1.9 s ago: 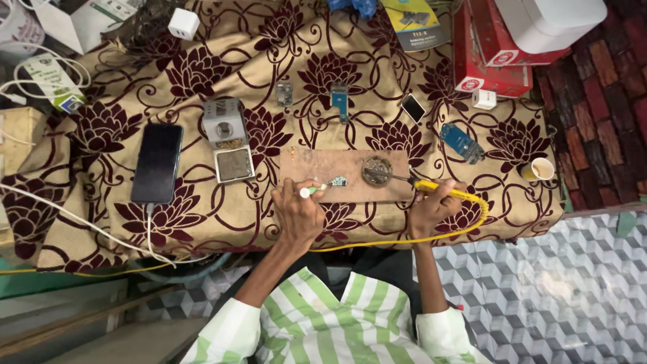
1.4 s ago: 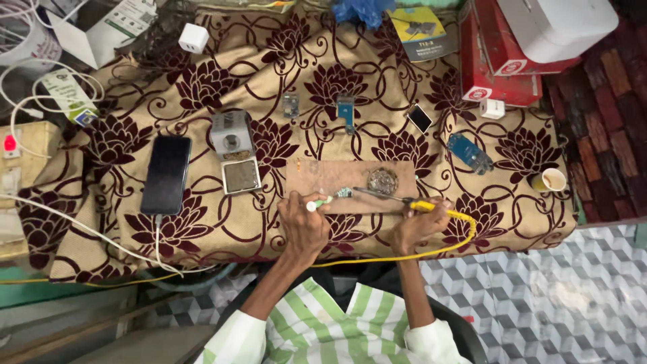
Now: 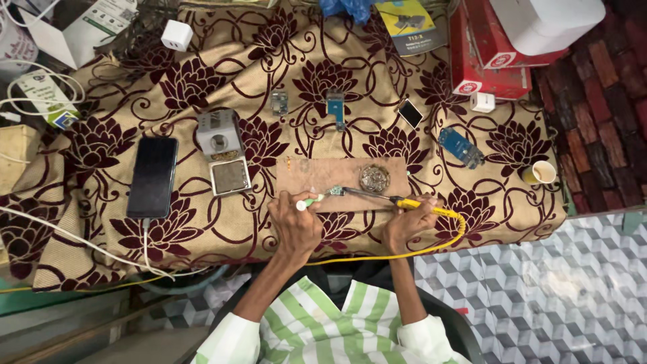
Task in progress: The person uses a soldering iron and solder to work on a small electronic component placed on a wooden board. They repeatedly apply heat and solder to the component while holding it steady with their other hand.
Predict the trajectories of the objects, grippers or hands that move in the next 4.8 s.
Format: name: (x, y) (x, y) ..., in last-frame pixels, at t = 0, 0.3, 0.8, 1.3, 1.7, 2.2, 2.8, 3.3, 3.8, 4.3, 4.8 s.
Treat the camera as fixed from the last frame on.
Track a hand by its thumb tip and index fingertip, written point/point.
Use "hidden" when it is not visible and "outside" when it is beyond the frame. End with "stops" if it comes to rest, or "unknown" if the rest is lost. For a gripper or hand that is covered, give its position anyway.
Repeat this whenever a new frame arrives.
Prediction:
yellow soldering iron: (407, 203) (409, 200) (404, 198) (387, 205) (427, 216) (440, 224) (445, 225) (445, 225) (442, 225) stops
green screwdriver with white cap: (307, 202) (309, 200) (311, 201) (315, 207) (328, 208) (311, 198) (339, 190) (342, 188) (326, 185) (311, 184) (305, 186)
small green circuit board: (336, 191) (336, 191) (336, 191) (336, 191) (339, 187) (329, 180) (350, 184) (355, 180) (342, 187) (337, 185) (337, 185)
left hand: (312, 198)/(313, 201) (313, 200)/(312, 199) (314, 201)/(313, 201) (315, 206)/(317, 203) (324, 208)/(331, 200) (319, 201)/(311, 197) (344, 190)/(341, 187) (347, 190)/(343, 185) (334, 188)/(329, 183) (318, 188)/(311, 179) (314, 189)/(312, 183)
right hand: (437, 200)/(420, 200) (437, 199)/(421, 199) (434, 197)/(419, 200) (401, 199)/(400, 205) (456, 227)/(446, 218) (470, 239)/(454, 229) (476, 239)/(460, 227) (479, 239)/(460, 229) (475, 239)/(456, 229) stops

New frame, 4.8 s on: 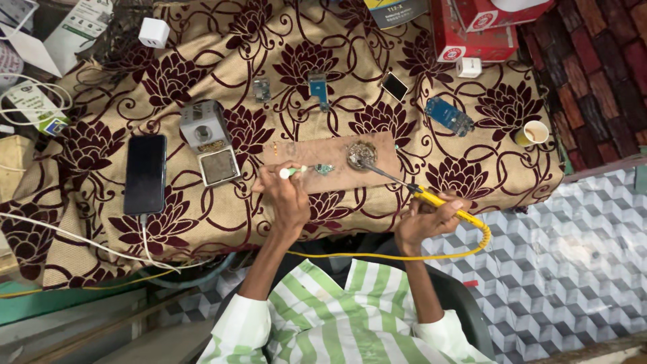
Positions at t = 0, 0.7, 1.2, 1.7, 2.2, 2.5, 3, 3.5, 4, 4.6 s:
yellow soldering iron: (427, 196) (427, 198) (430, 197) (429, 200) (431, 202) (428, 196) (435, 203) (415, 196) (399, 180) (395, 181)
green screwdriver with white cap: (291, 172) (303, 169) (299, 171) (315, 171) (287, 182) (289, 188) (279, 185) (286, 186) (285, 182) (291, 183)
small green circuit board: (323, 169) (323, 169) (323, 169) (325, 172) (313, 178) stops
left hand: (299, 173)/(299, 169) (307, 171)/(310, 166) (304, 170)/(306, 166) (317, 171)/(318, 168) (293, 180)/(291, 176) (296, 188)/(294, 182) (287, 185)/(286, 183) (292, 185)/(291, 181) (292, 181)/(291, 178) (296, 184)/(297, 180)
right hand: (463, 207)/(444, 201) (461, 208)/(444, 202) (466, 208)/(446, 200) (464, 208)/(446, 202) (465, 209)/(446, 203) (462, 205)/(446, 198) (469, 209)/(453, 201) (447, 201)/(431, 196) (433, 177)/(413, 178) (427, 176)/(410, 178)

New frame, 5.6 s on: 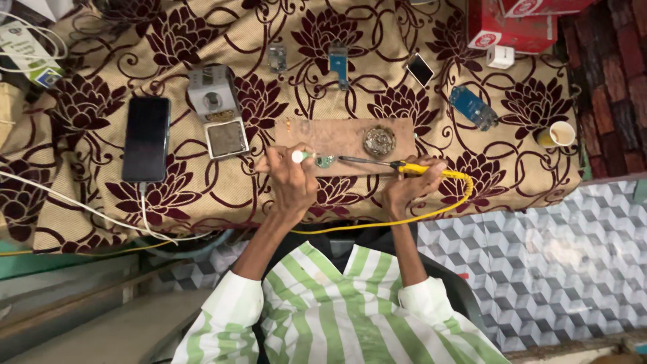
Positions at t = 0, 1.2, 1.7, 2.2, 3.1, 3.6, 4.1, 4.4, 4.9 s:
yellow soldering iron: (411, 168) (414, 168) (413, 166) (411, 167) (410, 162) (409, 157) (406, 159) (396, 151) (376, 137)
left hand: (310, 155)/(308, 152) (316, 162)/(318, 163) (311, 157)/(312, 163) (315, 156)/(317, 160) (316, 155)/(316, 156) (313, 154)/(314, 155) (316, 152)/(315, 153) stops
right hand: (446, 167)/(427, 166) (447, 168)/(428, 166) (447, 166)/(427, 165) (443, 163)/(424, 165) (440, 160)/(422, 162) (440, 154)/(423, 157) (435, 153)/(421, 156) (421, 140)/(409, 151) (391, 120)/(388, 132)

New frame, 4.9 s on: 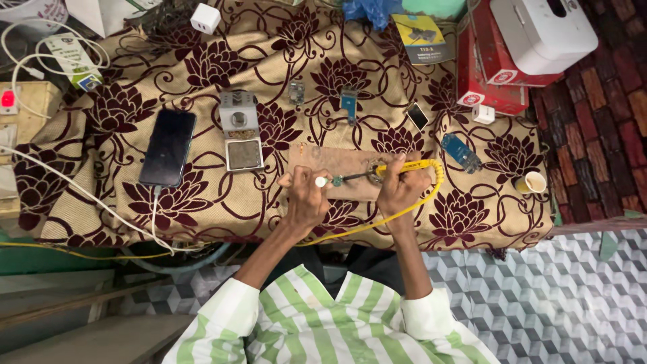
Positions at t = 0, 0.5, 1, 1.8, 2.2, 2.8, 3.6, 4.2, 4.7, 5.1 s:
yellow soldering iron: (384, 169) (382, 186) (450, 205) (427, 188) (438, 205) (425, 206) (422, 201) (417, 206) stops
green screwdriver with white cap: (325, 182) (330, 179) (326, 182) (316, 184) (315, 185) (313, 178) (315, 194) (322, 190) (319, 195) (320, 188)
left hand: (326, 178)/(328, 178) (330, 178)/(330, 172) (329, 182)/(329, 179) (318, 186)/(322, 185) (319, 184)/(322, 182) (322, 179)/(320, 179) (321, 193)/(323, 190) (327, 189)/(329, 185) (322, 193)/(326, 190) (324, 188)/(325, 186)
right hand: (399, 156)/(395, 166) (395, 179)/(391, 189) (481, 213)/(467, 208) (451, 188)/(433, 190) (468, 205)/(448, 203) (454, 207)/(435, 205) (453, 201)/(435, 200) (448, 205)/(429, 205) stops

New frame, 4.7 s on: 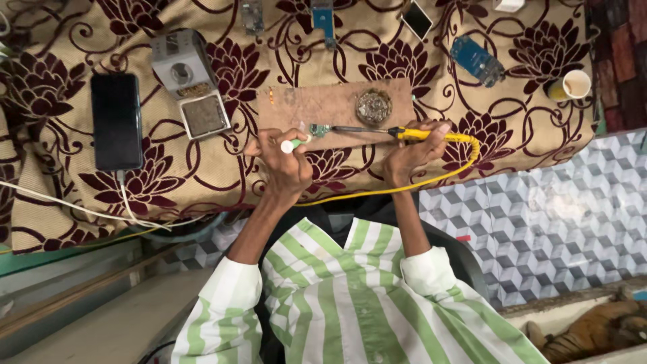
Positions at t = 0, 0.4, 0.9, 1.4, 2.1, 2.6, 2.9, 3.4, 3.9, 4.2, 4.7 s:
green screwdriver with white cap: (294, 144) (291, 138) (289, 137) (293, 140) (303, 146) (305, 147) (297, 131) (302, 141) (306, 130) (293, 139) (297, 140)
left hand: (298, 141)/(301, 136) (295, 138)/(298, 133) (294, 133)/(297, 130) (299, 138)/(303, 134) (307, 144)/(310, 139) (309, 141)/(312, 139) (304, 131)/(304, 128) (306, 141)/(309, 136) (311, 134)/(311, 127) (301, 141)/(307, 130) (301, 142)/(307, 135)

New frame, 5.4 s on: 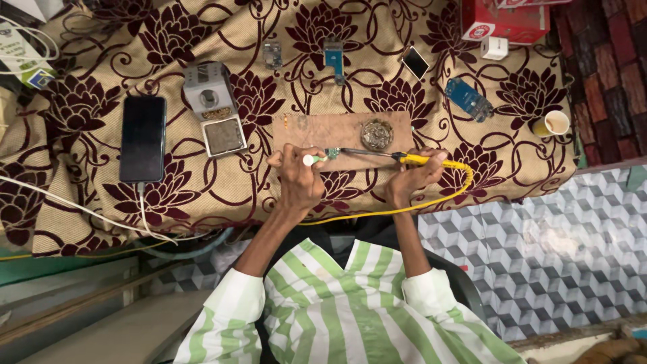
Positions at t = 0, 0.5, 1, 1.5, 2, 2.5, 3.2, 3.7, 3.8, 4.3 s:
yellow soldering iron: (414, 159) (413, 159) (412, 157) (413, 153) (394, 147) (369, 135) (377, 135) (370, 125) (371, 130) (369, 136)
green screwdriver with white cap: (314, 159) (313, 156) (315, 157) (319, 154) (317, 153) (316, 156) (307, 148) (299, 139) (298, 148) (307, 145)
left hand: (316, 156)/(320, 158) (314, 154)/(317, 157) (315, 159)/(319, 160) (315, 158)/(320, 158) (314, 151)/(318, 152) (314, 155)/(318, 153) (311, 148)/(312, 148) (303, 153)/(305, 143) (302, 153)/(305, 145) (312, 148)/(312, 151)
right hand: (448, 157)/(427, 157) (444, 154)/(426, 156) (444, 150)/(426, 153) (443, 149)/(426, 152) (419, 134)/(407, 149) (381, 113)/(377, 130) (388, 114)/(386, 131) (378, 143)/(369, 120) (371, 142)/(371, 126) (367, 138)/(363, 123)

